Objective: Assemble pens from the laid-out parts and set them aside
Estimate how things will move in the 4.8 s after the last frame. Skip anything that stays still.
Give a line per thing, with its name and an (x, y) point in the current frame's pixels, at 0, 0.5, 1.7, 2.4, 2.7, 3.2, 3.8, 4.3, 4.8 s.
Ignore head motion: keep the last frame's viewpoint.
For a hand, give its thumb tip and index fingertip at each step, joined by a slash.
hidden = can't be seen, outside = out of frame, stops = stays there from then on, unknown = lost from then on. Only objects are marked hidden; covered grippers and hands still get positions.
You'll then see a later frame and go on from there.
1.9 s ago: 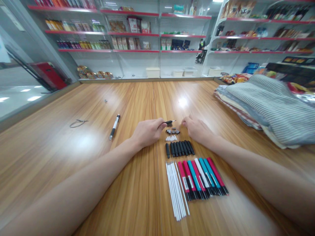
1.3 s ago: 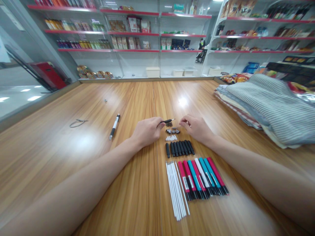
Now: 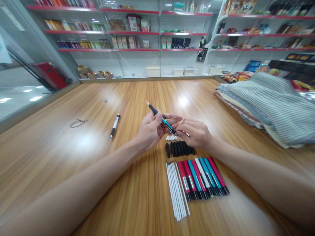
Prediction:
teal pen: (162, 119) (161, 115) (170, 128) (170, 128) (170, 128) (169, 128) (169, 128) (170, 126) (170, 125)
black pen grip: (153, 109) (165, 108) (175, 128) (178, 126) (178, 126) (178, 126) (178, 125) (176, 125) (181, 123)
left hand: (165, 112)/(163, 116) (164, 114)/(168, 116) (168, 131)/(170, 128) (166, 131)/(164, 131) (166, 131)/(164, 132) (165, 131)/(164, 132) (165, 131)/(164, 132) (165, 129)/(165, 129) (167, 128)/(169, 125)
right hand: (177, 133)/(176, 134) (178, 129)/(178, 129) (179, 128)/(182, 132) (177, 128)/(180, 127) (177, 129)/(180, 128) (176, 130)/(179, 128) (176, 128)/(178, 127) (177, 128)/(178, 126) (181, 126)/(180, 123)

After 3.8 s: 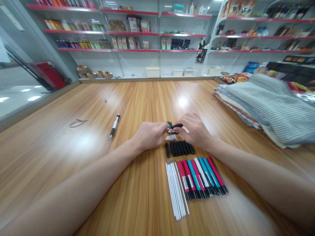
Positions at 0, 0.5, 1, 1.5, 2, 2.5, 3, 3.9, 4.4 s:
black pen grip: (178, 125) (175, 125) (181, 123) (187, 120) (183, 122) (177, 126) (175, 128) (176, 127) (179, 125)
left hand: (165, 131)/(163, 132) (164, 129)/(165, 129) (167, 128)/(168, 125) (164, 127)/(163, 127) (167, 128)/(166, 127) (170, 132)/(172, 128) (169, 132)/(171, 128) (169, 130)/(170, 129) (171, 129)/(169, 128)
right hand: (175, 128)/(178, 127) (177, 128)/(177, 126) (180, 126)/(179, 123) (186, 124)/(186, 123) (181, 127)/(182, 124) (176, 130)/(177, 128) (177, 130)/(178, 128) (178, 128)/(181, 128) (178, 129)/(178, 125)

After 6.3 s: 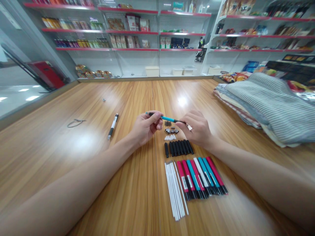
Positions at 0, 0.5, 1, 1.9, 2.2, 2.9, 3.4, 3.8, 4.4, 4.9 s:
teal pen: (165, 119) (165, 117) (168, 119) (157, 115) (154, 113) (156, 116) (156, 115) (155, 117) (159, 119) (162, 118)
black pen grip: (180, 122) (181, 120) (183, 121) (169, 116) (165, 112) (168, 114) (168, 114) (168, 116) (172, 117) (173, 117)
left hand: (161, 114)/(163, 116) (150, 108)/(163, 113) (153, 112)/(160, 116) (154, 112)/(158, 114) (150, 111)/(153, 111) (150, 112)/(156, 113) (151, 112)/(157, 113) (150, 114)/(156, 116) (156, 116)/(161, 116) (157, 117)/(163, 117)
right hand: (178, 125)/(181, 126) (178, 123)/(180, 122) (179, 124)/(181, 123) (184, 118)/(180, 119) (185, 123)/(186, 121) (185, 124)/(185, 124) (187, 124)/(187, 126) (185, 118)/(184, 119) (185, 114)/(185, 114) (181, 116)/(180, 117)

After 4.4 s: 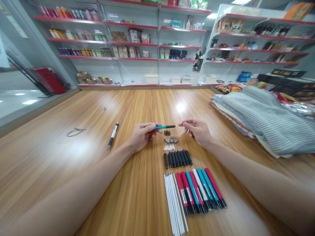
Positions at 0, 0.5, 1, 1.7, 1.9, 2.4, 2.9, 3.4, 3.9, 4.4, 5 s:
teal pen: (159, 128) (161, 128) (162, 129) (162, 130) (163, 131) stops
black pen grip: (171, 127) (172, 126) (172, 128) (173, 129) (173, 130) (173, 132) (174, 132) stops
silver pen tip: (180, 125) (178, 126) (179, 128) (179, 129) (179, 130) (179, 132) (180, 132) stops
left hand: (155, 126)/(161, 125) (157, 126)/(162, 126) (159, 128)/(163, 127) (160, 130)/(163, 129) (160, 132)/(164, 130) stops
right hand: (184, 124)/(183, 124) (180, 126)/(179, 126) (178, 130)/(178, 127) (179, 131)/(177, 130) (180, 132)/(179, 132) (179, 134)/(181, 136) (179, 135)/(182, 136) (182, 133)/(182, 132) stops

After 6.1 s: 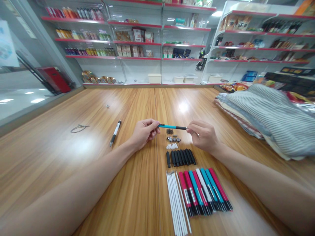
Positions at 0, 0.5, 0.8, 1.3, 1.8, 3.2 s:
teal pen: (169, 127) (169, 125) (169, 125) (162, 126) (158, 133) (159, 136)
black pen grip: (181, 128) (181, 128) (182, 128) (169, 134) (157, 142) (157, 147)
silver pen tip: (188, 129) (187, 128) (187, 129) (174, 139) (156, 150) (157, 155)
left hand: (160, 123)/(158, 128) (159, 121)/(159, 124) (160, 122)/(159, 123) (158, 120)/(154, 113) (161, 122)/(160, 114) (161, 123)/(163, 119)
right hand: (189, 130)/(190, 135) (189, 130)/(189, 134) (189, 131)/(190, 136) (182, 141)/(183, 142) (184, 135)/(188, 140) (184, 134)/(188, 140)

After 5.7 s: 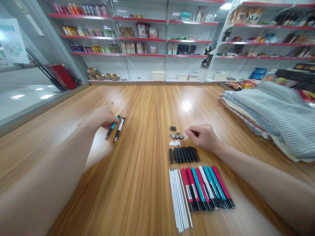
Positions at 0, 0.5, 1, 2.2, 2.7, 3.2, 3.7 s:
right hand: (187, 132)/(192, 138) (187, 132)/(191, 138) (187, 132)/(189, 137) (188, 131)/(189, 134) (193, 141)/(199, 142) (210, 163)/(217, 163) (213, 168)/(222, 168)

